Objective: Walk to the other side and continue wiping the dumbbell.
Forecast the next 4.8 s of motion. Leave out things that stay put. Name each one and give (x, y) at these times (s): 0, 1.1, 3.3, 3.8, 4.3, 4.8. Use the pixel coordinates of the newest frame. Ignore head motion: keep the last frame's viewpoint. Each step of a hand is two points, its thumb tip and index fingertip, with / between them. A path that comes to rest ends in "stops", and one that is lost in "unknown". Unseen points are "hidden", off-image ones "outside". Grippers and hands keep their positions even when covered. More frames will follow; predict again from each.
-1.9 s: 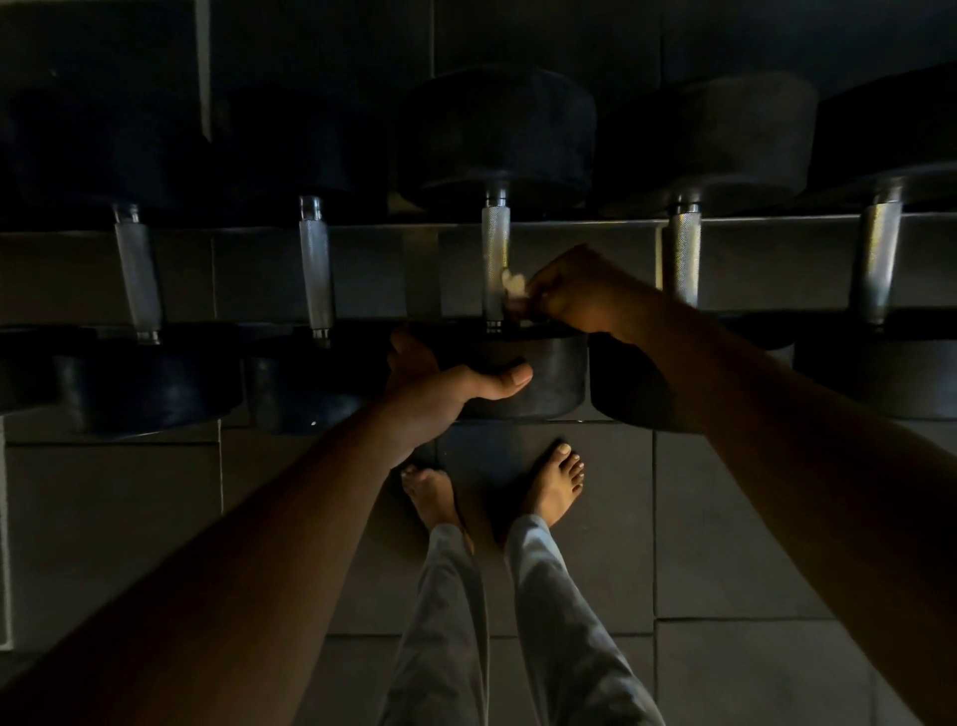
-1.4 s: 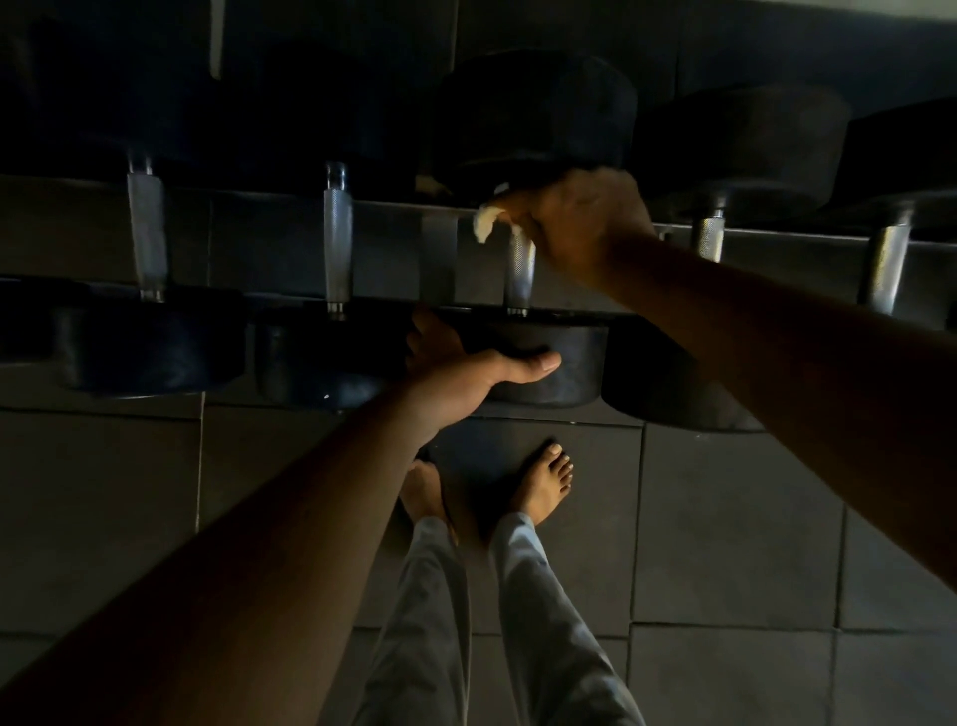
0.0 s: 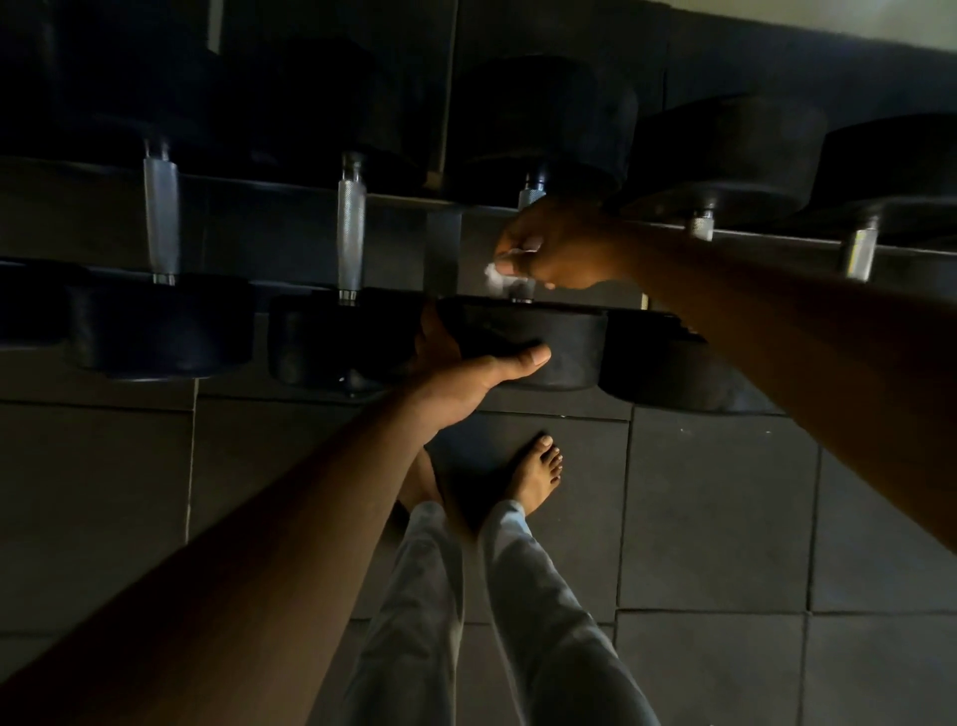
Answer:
crumpled white wipe: (502, 280) (728, 286) (678, 312) (703, 307) (682, 310) (706, 305)
left hand: (547, 352)/(450, 295) (786, 365)/(636, 313) (757, 396)/(644, 310) (757, 398)/(642, 313) (746, 395)/(650, 315) (754, 394)/(651, 314)
right hand: (506, 271)/(505, 272) (737, 276)/(724, 268) (690, 311)/(683, 297) (708, 317)/(706, 314) (691, 317)/(679, 311) (711, 312)/(708, 302)

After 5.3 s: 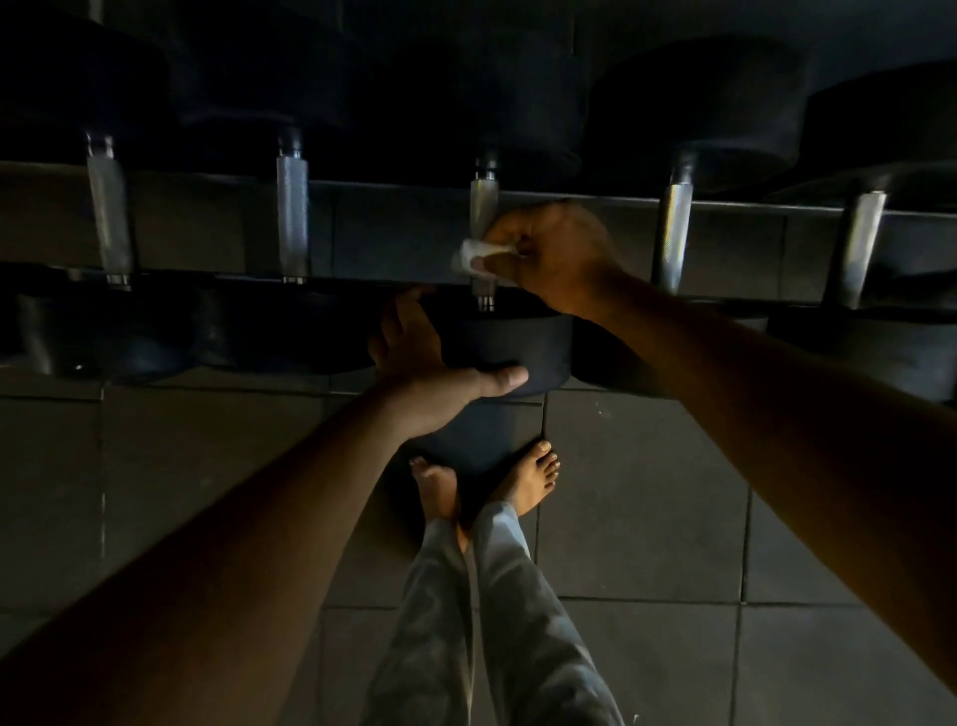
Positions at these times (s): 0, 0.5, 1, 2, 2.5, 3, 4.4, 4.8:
crumpled white wipe: (477, 257) (468, 198) (469, 189) (466, 206) (484, 198) (516, 190) (450, 211) (450, 244)
right hand: (478, 254)/(490, 251) (492, 181)/(502, 193) (481, 194)/(500, 176) (492, 203)/(497, 197) (467, 200)/(482, 207) (502, 184)/(502, 193) (454, 202)/(450, 201) (456, 242)/(475, 254)

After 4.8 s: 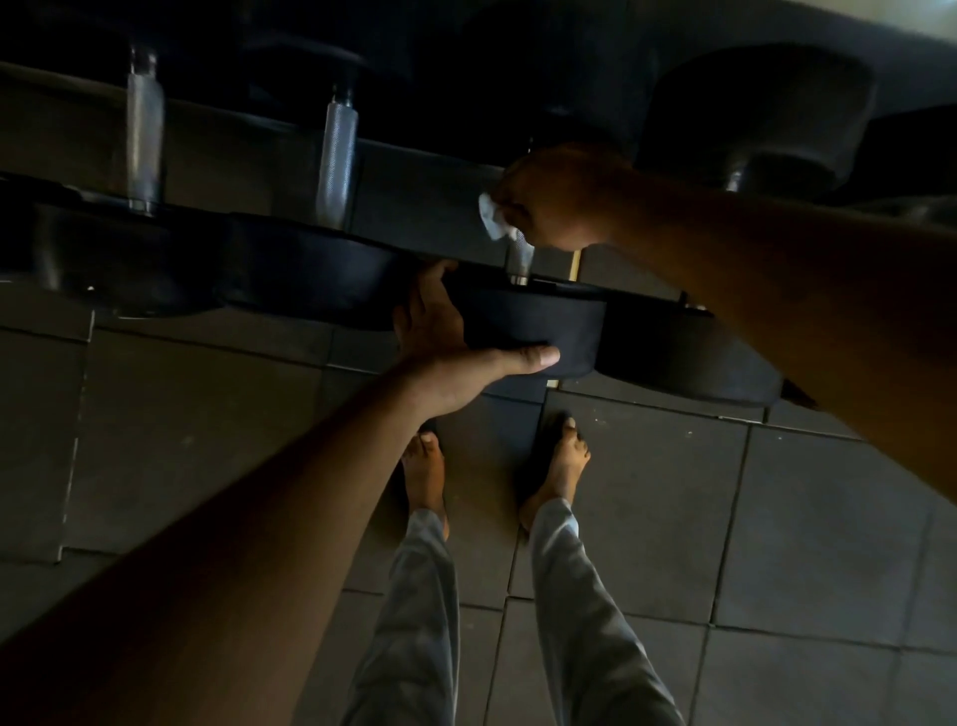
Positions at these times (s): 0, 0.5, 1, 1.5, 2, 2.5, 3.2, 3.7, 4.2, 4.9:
crumpled white wipe: (493, 217) (486, 267) (559, 231) (768, 263) (749, 270) (693, 282) (712, 289) (713, 293) (707, 299) (704, 290)
left hand: (545, 354)/(448, 261) (544, 357)/(451, 262) (552, 350)/(451, 256) (740, 354)/(665, 256) (738, 352)/(638, 278) (734, 352)/(637, 287) (742, 355)/(632, 278) (740, 358)/(639, 275) (739, 359)/(647, 278) (744, 354)/(654, 287)
right hand: (502, 215)/(516, 232) (513, 253)/(499, 263) (560, 227)/(557, 247) (775, 260)/(773, 242) (753, 264)/(738, 259) (689, 288)/(685, 273) (720, 303)/(717, 292) (727, 304)/(715, 294) (706, 301)/(698, 297) (709, 293)/(708, 287)

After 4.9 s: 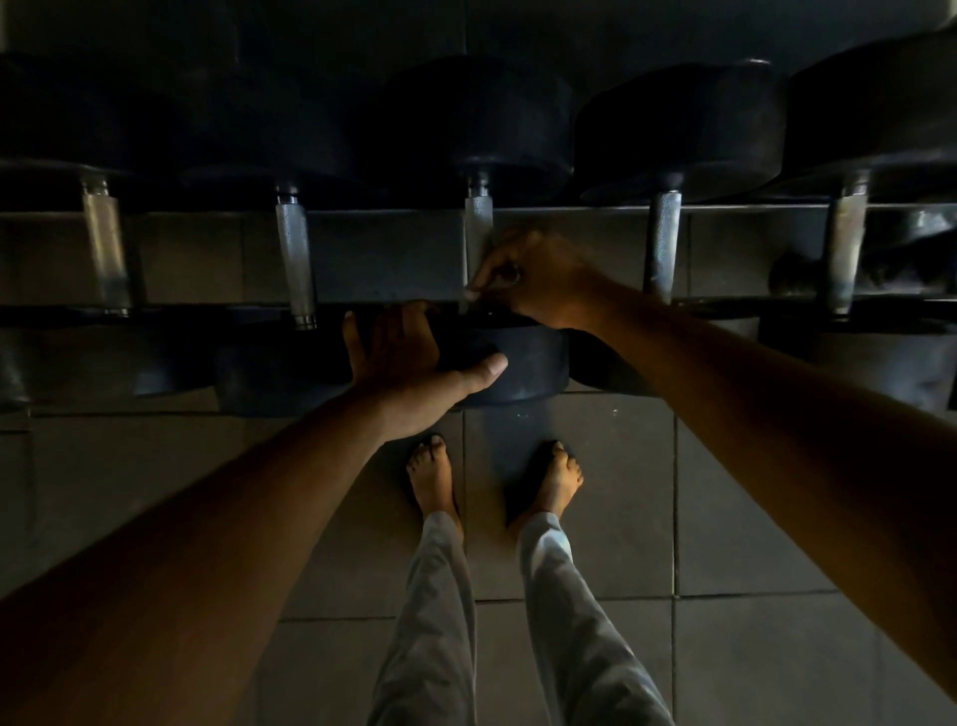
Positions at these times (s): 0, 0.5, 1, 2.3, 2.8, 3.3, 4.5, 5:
crumpled white wipe: (470, 296) (460, 225) (443, 202) (492, 210) (506, 203) (505, 279) (450, 270) (491, 261)
left hand: (497, 355)/(425, 302) (499, 356)/(430, 304) (501, 353)/(433, 306) (499, 361)/(440, 305) (500, 362)/(438, 310) (498, 355)/(432, 304) (459, 364)/(409, 306) (465, 362)/(416, 303)
right hand: (473, 298)/(476, 292) (459, 207)/(470, 207) (446, 196)/(467, 210) (486, 195)/(492, 214) (499, 202)/(505, 211) (509, 288)/(517, 284) (449, 272)/(450, 257) (486, 252)/(492, 255)

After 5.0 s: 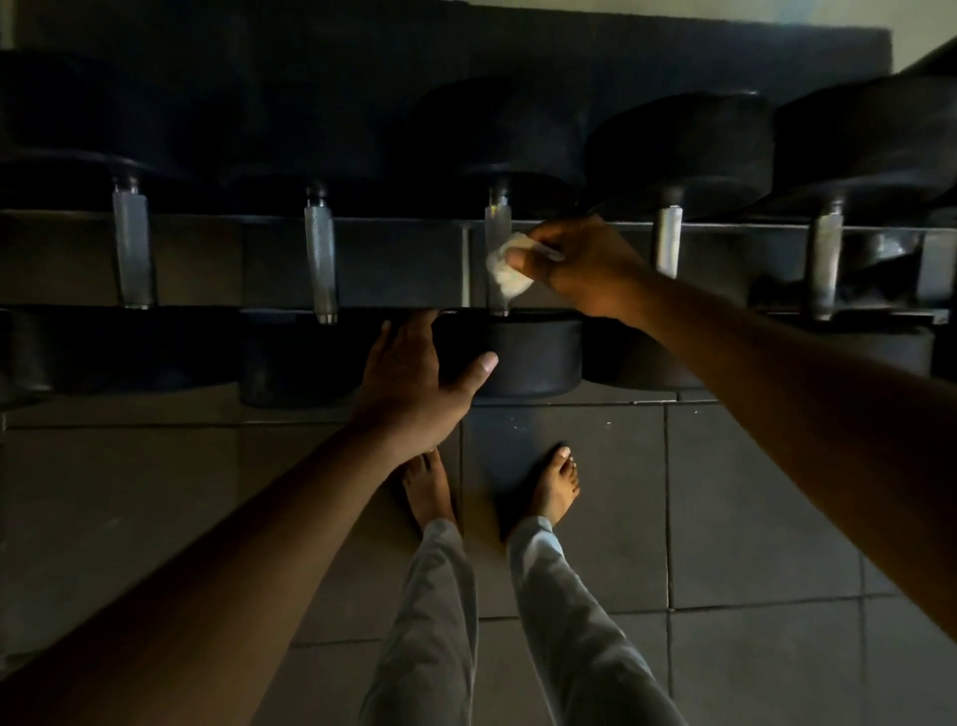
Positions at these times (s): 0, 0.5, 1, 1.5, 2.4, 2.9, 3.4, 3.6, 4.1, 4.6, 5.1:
crumpled white wipe: (513, 263) (692, 257) (678, 279) (664, 280) (673, 283) (663, 303) (669, 289) (661, 297) (668, 297) (673, 292) (667, 286)
left hand: (491, 355)/(440, 302) (672, 355)/(615, 279) (749, 349)/(614, 294) (749, 354)/(625, 295) (751, 353)/(628, 303) (743, 353)/(632, 299) (753, 354)/(639, 299) (748, 352)/(636, 301) (747, 354)/(640, 305) stops
right hand: (510, 254)/(513, 259) (706, 259)/(698, 229) (683, 278)/(683, 266) (686, 262)/(687, 273) (680, 280)/(663, 267) (654, 304)/(649, 290) (668, 295)/(657, 282) (680, 302)/(671, 294) (679, 301)/(674, 300) (676, 300)/(668, 301) (666, 296)/(680, 278)

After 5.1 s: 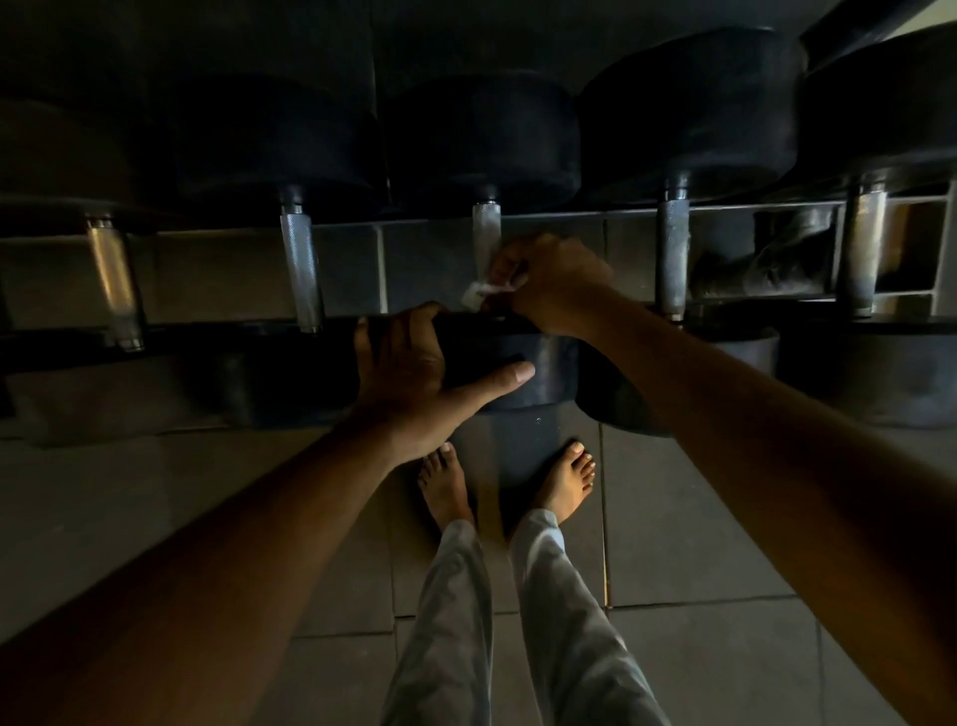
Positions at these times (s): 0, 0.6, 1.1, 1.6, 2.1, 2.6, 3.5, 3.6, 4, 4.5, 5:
crumpled white wipe: (481, 292) (477, 226) (468, 229) (504, 227) (510, 226) (513, 241) (445, 224) (442, 230) (461, 269) (480, 278) (500, 288)
left hand: (522, 369)/(449, 319) (517, 372)/(451, 312) (519, 375)/(451, 313) (519, 373)/(454, 314) (518, 372)/(451, 312) (517, 371)/(452, 315) (519, 368)/(446, 320) (514, 372)/(436, 315) (495, 393)/(420, 303) (494, 391)/(422, 308) (499, 389)/(427, 318)
right hand: (482, 304)/(496, 282) (463, 214)/(492, 234) (438, 203)/(489, 224) (511, 214)/(527, 221) (497, 210)/(504, 227) (502, 222)/(504, 244) (463, 219)/(455, 206) (458, 222)/(458, 208) (466, 258)/(463, 248) (474, 287)/(465, 284) (491, 274)/(491, 261)

